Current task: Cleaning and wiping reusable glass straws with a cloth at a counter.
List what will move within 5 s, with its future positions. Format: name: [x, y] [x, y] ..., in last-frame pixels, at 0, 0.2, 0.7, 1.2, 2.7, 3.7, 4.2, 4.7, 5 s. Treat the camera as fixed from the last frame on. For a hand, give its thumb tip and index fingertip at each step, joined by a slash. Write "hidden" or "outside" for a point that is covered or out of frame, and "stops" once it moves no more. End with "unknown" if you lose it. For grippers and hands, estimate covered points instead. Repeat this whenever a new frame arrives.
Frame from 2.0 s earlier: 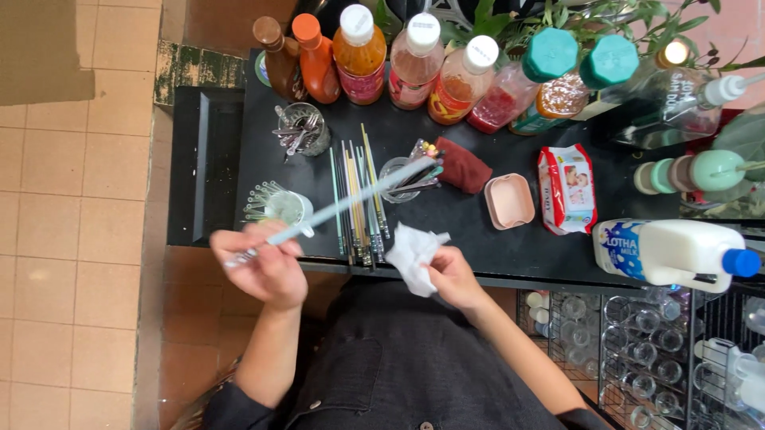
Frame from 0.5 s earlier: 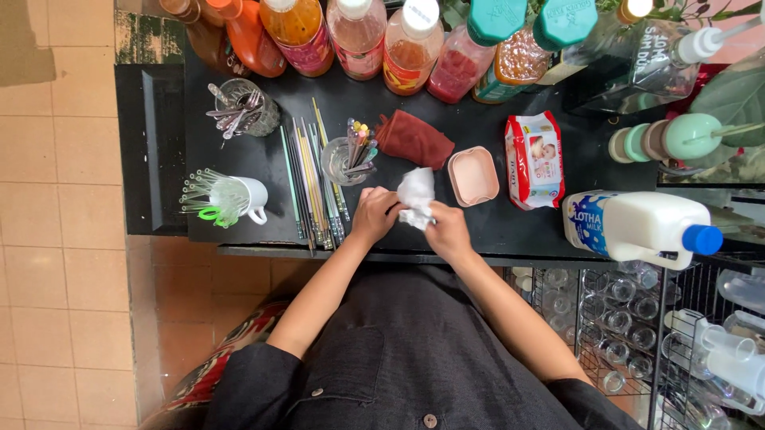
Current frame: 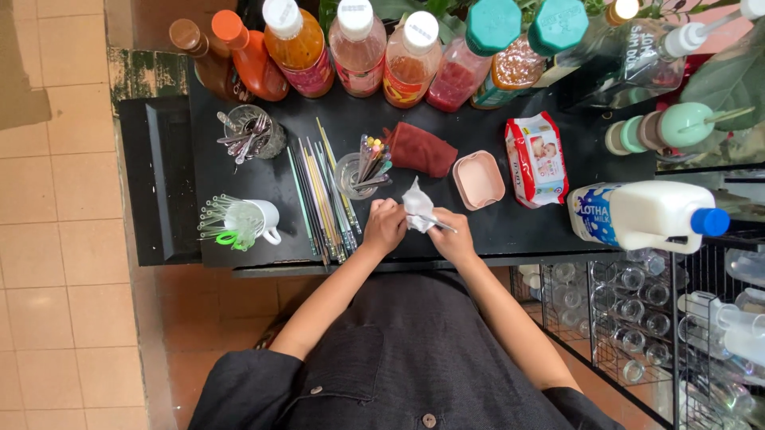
white wet wipe: [418, 205] [441, 207] [421, 210] [431, 219] [457, 230] [429, 223] [446, 229] [444, 227] [439, 227]
left hand: [406, 217]/[408, 216] [414, 218]/[415, 214] [414, 221]/[412, 211] [423, 219]/[416, 213] [422, 224]/[417, 219] [419, 222]/[412, 214] stops
right hand: [425, 222]/[421, 213] [431, 225]/[435, 214] [431, 226]/[428, 218] [436, 227]/[432, 219] [444, 243]/[449, 231] [433, 234]/[429, 221] [433, 240]/[438, 237] [440, 241]/[437, 229] [438, 238]/[435, 228]

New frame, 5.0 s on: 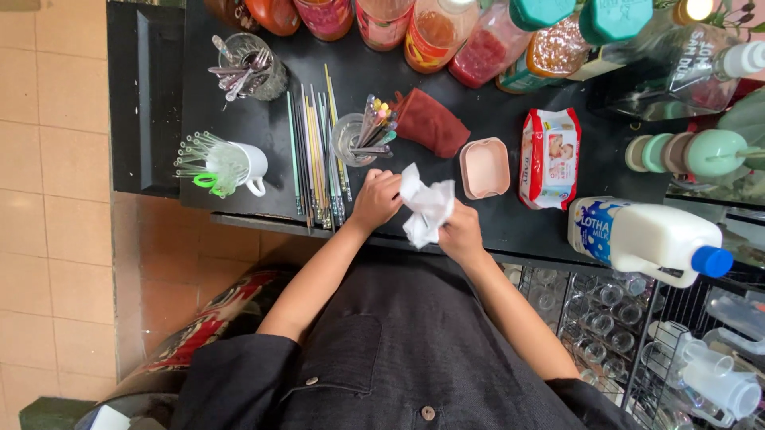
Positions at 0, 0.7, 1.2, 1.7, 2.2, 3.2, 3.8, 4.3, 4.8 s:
white wet wipe: [426, 207] [440, 207] [425, 195] [426, 188] [426, 182] [441, 192] [445, 191] [447, 182] [423, 176]
right hand: [422, 218]/[422, 207] [425, 215]/[431, 205] [429, 207]/[426, 192] [426, 199]/[423, 189] [422, 199]/[421, 188] [435, 203]/[432, 192] [437, 197]/[438, 193] [440, 197]/[438, 188] [426, 192]/[421, 179]

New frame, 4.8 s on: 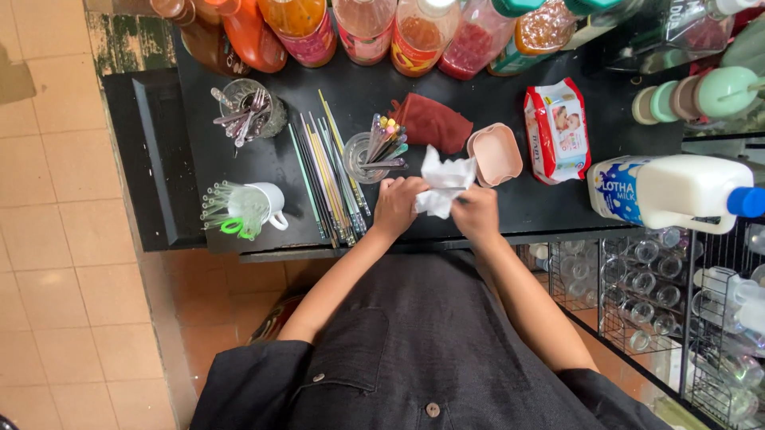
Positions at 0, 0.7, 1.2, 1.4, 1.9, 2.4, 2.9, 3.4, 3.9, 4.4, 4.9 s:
white wet wipe: [445, 183] [451, 180] [495, 141] [483, 151] [468, 197] [464, 206] [481, 181] [529, 191] [452, 201] [466, 208] [460, 202]
pale blue straw: [442, 188] [444, 190] [328, 187] [320, 180] hidden hidden hidden hidden hidden hidden hidden
pale lilac straw: hidden hidden hidden hidden hidden [386, 195] [473, 176] [476, 204] [446, 196] hidden hidden
left hand: [418, 198]/[427, 187] [423, 199]/[426, 193] [362, 244]/[358, 239] [344, 232]/[337, 227] [391, 193]/[379, 180] [379, 199]/[378, 187] [422, 247]/[419, 247] [430, 215]/[424, 210] [431, 193]/[434, 184] [429, 190]/[428, 189] [430, 195]/[431, 190]
right hand: [450, 198]/[443, 186] [446, 195]/[444, 188] [490, 157]/[488, 149] [477, 174]/[472, 161] [462, 221]/[457, 202] [461, 226]/[454, 215] [476, 202]/[469, 183] [516, 203]/[510, 194] [448, 209]/[450, 200] [458, 212]/[461, 205] [451, 211]/[454, 200]

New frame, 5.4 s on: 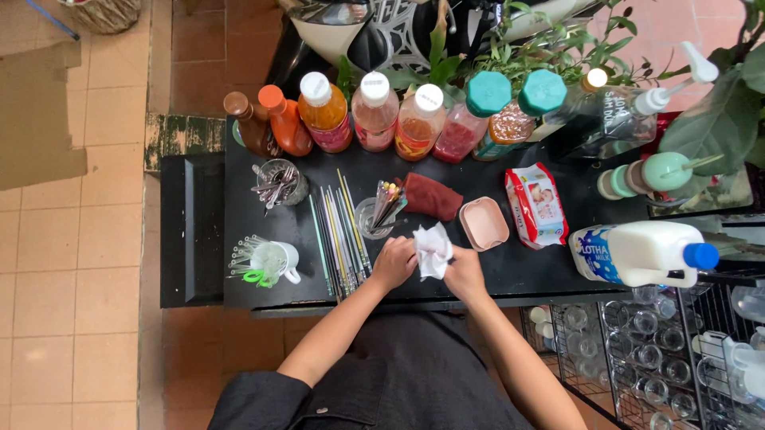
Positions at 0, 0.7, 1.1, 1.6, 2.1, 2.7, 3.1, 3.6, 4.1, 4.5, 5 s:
white wet wipe: [433, 251] [444, 242] [429, 247] [435, 248] [447, 251] [452, 244] [448, 239] [425, 248] [427, 243] [455, 236] [466, 230]
pale lilac straw: hidden [432, 246] [428, 253] hidden hidden [435, 250] [435, 244] [420, 250] [430, 242] [444, 242] [447, 239]
left hand: [416, 257]/[419, 249] [421, 251]/[420, 246] [417, 255]/[415, 254] [419, 255]/[420, 252] [419, 253]/[416, 244] [420, 253]/[418, 245] [420, 249]/[417, 246] [414, 255]/[412, 244] [422, 253]/[418, 242] [428, 247]/[428, 242] [435, 245]/[431, 242]
right hand: [426, 260]/[428, 251] [441, 250]/[438, 241] [436, 253]/[434, 248] [428, 257]/[431, 250] [436, 257]/[439, 246] [442, 252]/[443, 240] [443, 248]/[442, 237] [427, 255]/[424, 245] [431, 252]/[428, 246] [450, 246]/[449, 238] [457, 240]/[458, 231]

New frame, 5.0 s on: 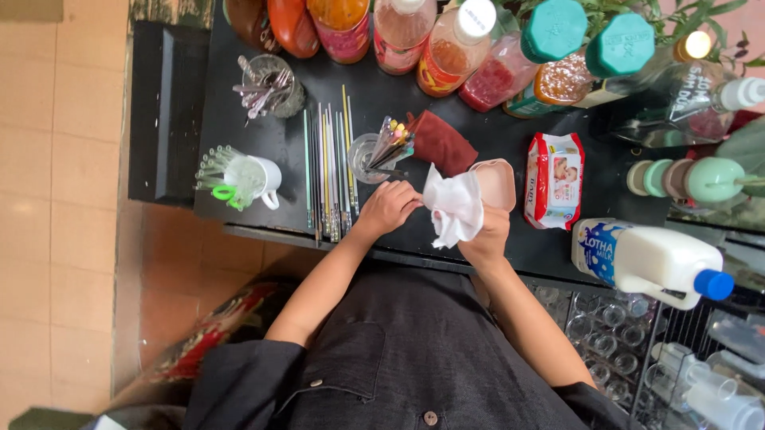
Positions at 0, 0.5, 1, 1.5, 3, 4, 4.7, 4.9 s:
white wet wipe: [454, 205] [432, 206] [423, 204] [423, 208] [434, 205] [434, 195] [468, 183] [451, 187]
pale lilac straw: [433, 205] [418, 206] [421, 205] [421, 210] [414, 204] [443, 203] [326, 178] [323, 175]
left hand: [420, 205]/[417, 200] [409, 208]/[404, 198] [404, 207]/[404, 204] [409, 205]/[408, 194] [407, 203]/[404, 199] [421, 200]/[419, 197] [330, 238]/[335, 231] [327, 230]/[327, 224]
right hand: [441, 214]/[445, 205] [422, 215]/[426, 206] [416, 211]/[416, 207] [425, 217]/[423, 209] [415, 214]/[421, 206] [431, 205]/[431, 198] [468, 182]/[481, 159] [449, 187]/[451, 169]

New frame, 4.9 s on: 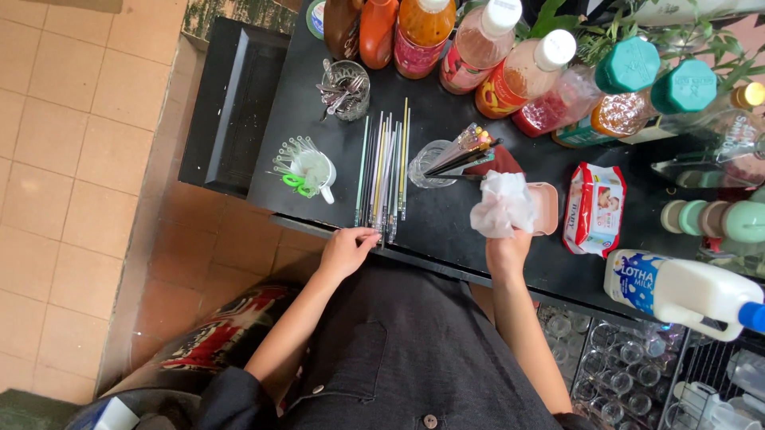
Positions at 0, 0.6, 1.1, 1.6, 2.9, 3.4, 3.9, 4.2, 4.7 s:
white wet wipe: [503, 205] [496, 233] [505, 233] [494, 221] [516, 243] [498, 232] [478, 224] [518, 229] [505, 229]
pale mint-blue straw: hidden [460, 138] [413, 165] [467, 240] [486, 237] stops
left hand: [377, 236]/[375, 231] [464, 149]/[472, 116] [372, 178]/[378, 170] [412, 260]/[420, 254] [465, 233]/[461, 226] [466, 232]/[465, 227] [457, 229]/[457, 226] [471, 228]/[470, 224] [465, 226]/[467, 220]
right hand: [502, 205]/[504, 190] [489, 236]/[489, 224] [502, 244]/[495, 225] [497, 229]/[492, 212] [498, 249]/[510, 242] [484, 239]/[490, 230] [481, 239]/[479, 226] [510, 236]/[512, 225] [506, 240]/[502, 230]

